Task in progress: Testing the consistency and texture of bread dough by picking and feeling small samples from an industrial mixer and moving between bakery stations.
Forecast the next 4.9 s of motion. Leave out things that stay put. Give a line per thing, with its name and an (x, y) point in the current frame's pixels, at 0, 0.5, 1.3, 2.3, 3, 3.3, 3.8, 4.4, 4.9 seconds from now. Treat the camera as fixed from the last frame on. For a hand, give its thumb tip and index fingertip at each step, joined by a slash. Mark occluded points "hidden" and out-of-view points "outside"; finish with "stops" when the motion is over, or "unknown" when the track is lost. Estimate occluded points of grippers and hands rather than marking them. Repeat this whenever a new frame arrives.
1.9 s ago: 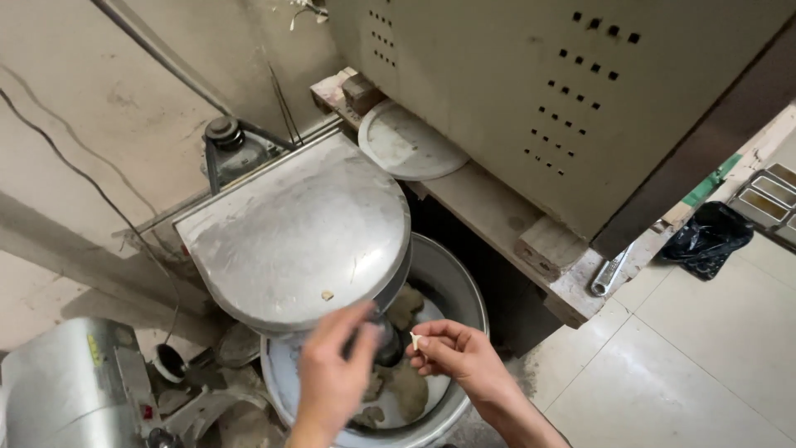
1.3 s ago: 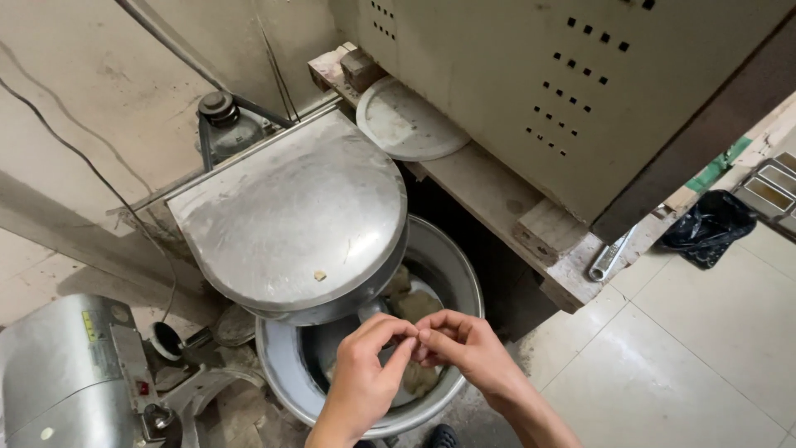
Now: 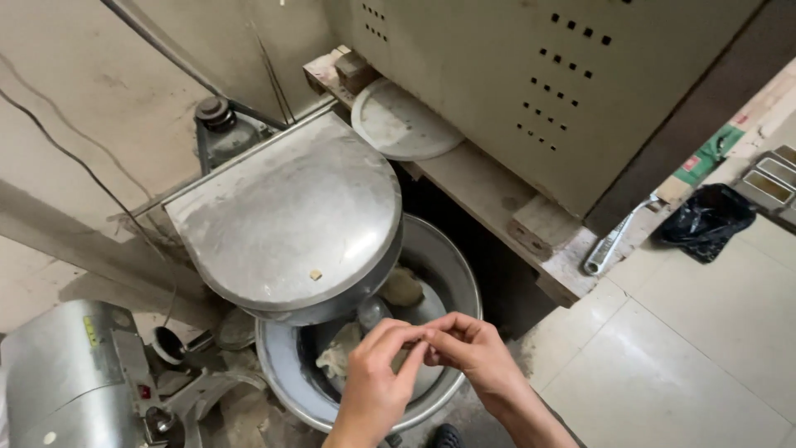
small pale dough piece: (424, 336) (427, 343) (423, 344) (332, 367) (328, 358) (335, 361) (324, 373) (324, 363) (330, 361)
left hand: (426, 341)/(430, 336) (425, 349)/(434, 336) (414, 345)/(416, 346) (311, 373)/(327, 364) (313, 361)/(315, 365) (317, 368)/(322, 365) (311, 376)/(311, 379) (307, 376)/(309, 372) (316, 367)/(322, 367)
right hand: (427, 333)/(425, 336) (430, 344)/(432, 346) (427, 342)/(422, 340) (344, 364)/(345, 364) (336, 360)/(338, 356) (350, 357)/(343, 363) (334, 369)/(336, 372) (332, 362)/(339, 345) (339, 355)/(342, 358)

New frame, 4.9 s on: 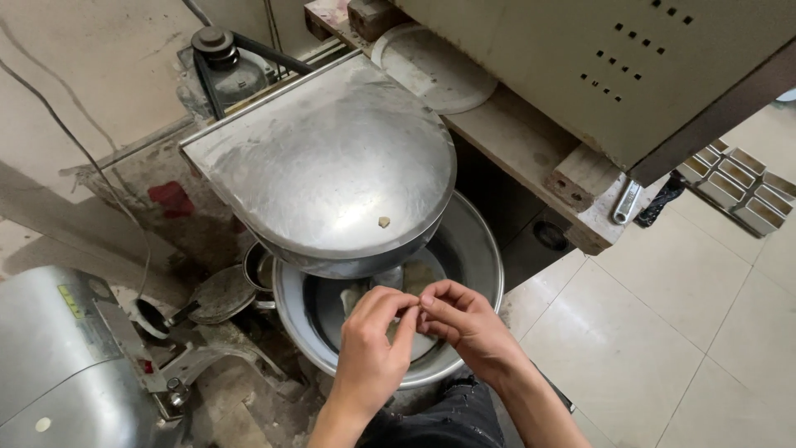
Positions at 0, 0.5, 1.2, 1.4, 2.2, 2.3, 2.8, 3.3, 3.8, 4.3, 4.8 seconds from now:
small pale dough piece: (419, 304) (428, 298) (436, 301) (433, 305) stops
left hand: (415, 309)/(419, 308) (423, 299)/(424, 303) (437, 311)/(435, 305) (429, 307)/(428, 311) (428, 306)/(429, 311) (427, 306)/(428, 310) (431, 311)/(429, 298) (430, 316)/(431, 311) (427, 314)/(428, 314) (425, 311)/(427, 312) (428, 313)/(430, 306)
right hand: (422, 299)/(421, 302) (431, 296)/(428, 302) (437, 296)/(433, 286) (435, 297)/(429, 305) (434, 299)/(426, 303) (435, 299)/(429, 305) (435, 304)/(427, 296) (433, 306)/(429, 309) (435, 306)/(424, 310) (433, 302)/(428, 302) (432, 303)/(429, 303)

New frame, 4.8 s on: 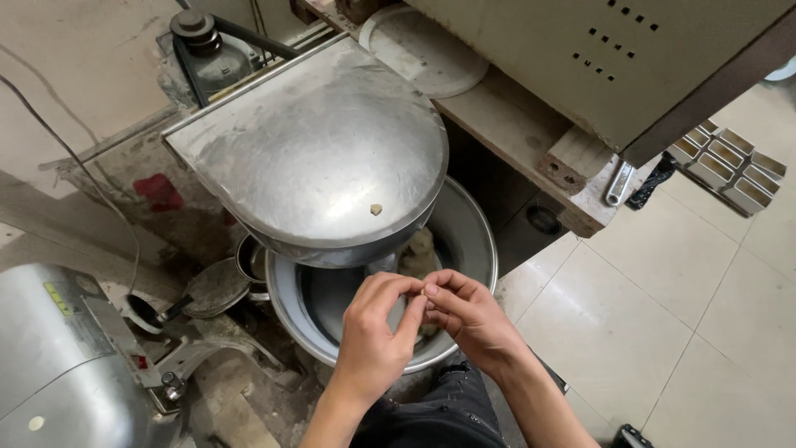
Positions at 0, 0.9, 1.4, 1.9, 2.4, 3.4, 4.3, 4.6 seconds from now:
left hand: (423, 298)/(424, 291) (420, 297)/(421, 291) (418, 293)/(420, 297) (416, 296)/(418, 301) (416, 302)/(419, 305) (428, 310)/(427, 291) (394, 322)/(384, 303) (374, 235)/(362, 219)
right hand: (426, 289)/(424, 289) (425, 292)/(422, 290) (426, 287)/(418, 284) (426, 287)/(417, 288) (423, 291)/(416, 291) (430, 294)/(421, 288) (485, 258)/(471, 264) (491, 250)/(476, 253)

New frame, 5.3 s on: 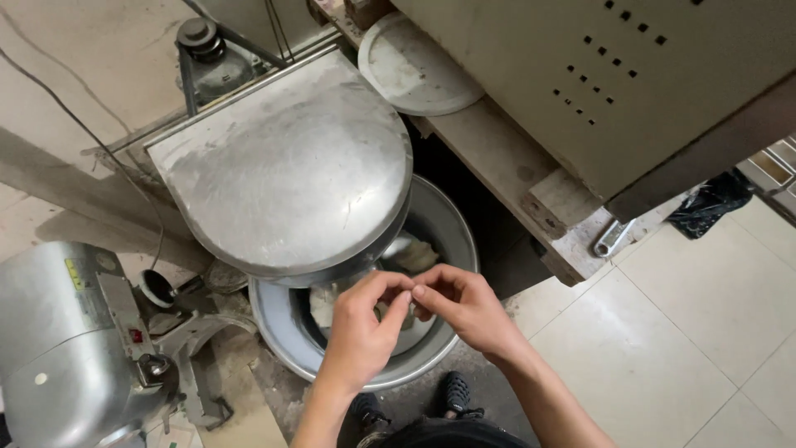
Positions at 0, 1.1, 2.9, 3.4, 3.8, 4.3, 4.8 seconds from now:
small beige dough scrap: (412, 290) (536, 315) hidden (602, 322) (579, 316) (574, 312) (559, 315)
left hand: (410, 294)/(414, 289) (528, 313)/(527, 313) (594, 327)/(602, 338) (591, 321)/(592, 322) (576, 324)/(579, 315) (573, 313)/(569, 311) (554, 321)/(554, 318)
right hand: (413, 291)/(410, 294) (524, 314)/(522, 316) (618, 340)/(608, 339) (589, 318)/(571, 318) (562, 316)/(554, 308) (561, 312)/(552, 305) (545, 304)/(541, 303)

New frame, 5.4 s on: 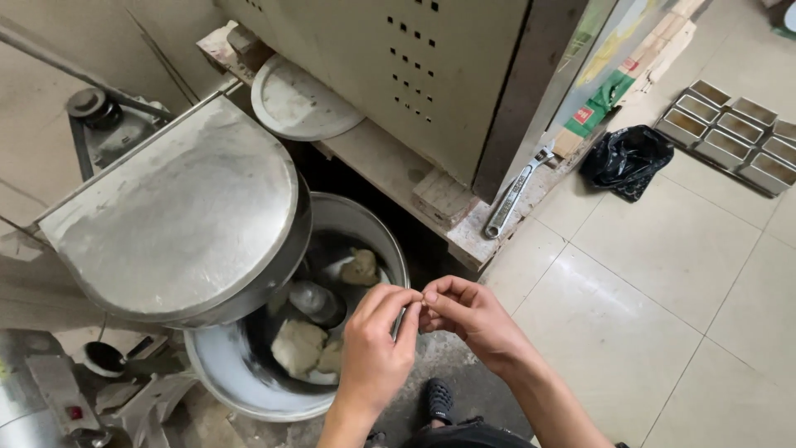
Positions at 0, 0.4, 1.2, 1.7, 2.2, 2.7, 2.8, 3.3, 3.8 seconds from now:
small beige dough scrap: (423, 301) (437, 304) (435, 300) (432, 299) (429, 302) (425, 303) (427, 305) (423, 302) (395, 310)
left hand: (416, 302)/(420, 300) (433, 308)/(432, 309) (432, 302)/(432, 305) (431, 305)/(433, 297) (428, 306)/(427, 305) (422, 308)/(423, 308) (423, 309)/(424, 312) (417, 308)/(420, 304) (389, 318)/(392, 316)
right hand: (427, 299)/(425, 300) (436, 297)/(434, 295) (434, 294)/(429, 289) (433, 299)/(432, 297) (431, 302)/(424, 292) (430, 298)/(426, 303) (428, 302)/(419, 293) (425, 303)/(418, 301) (398, 310)/(389, 297)

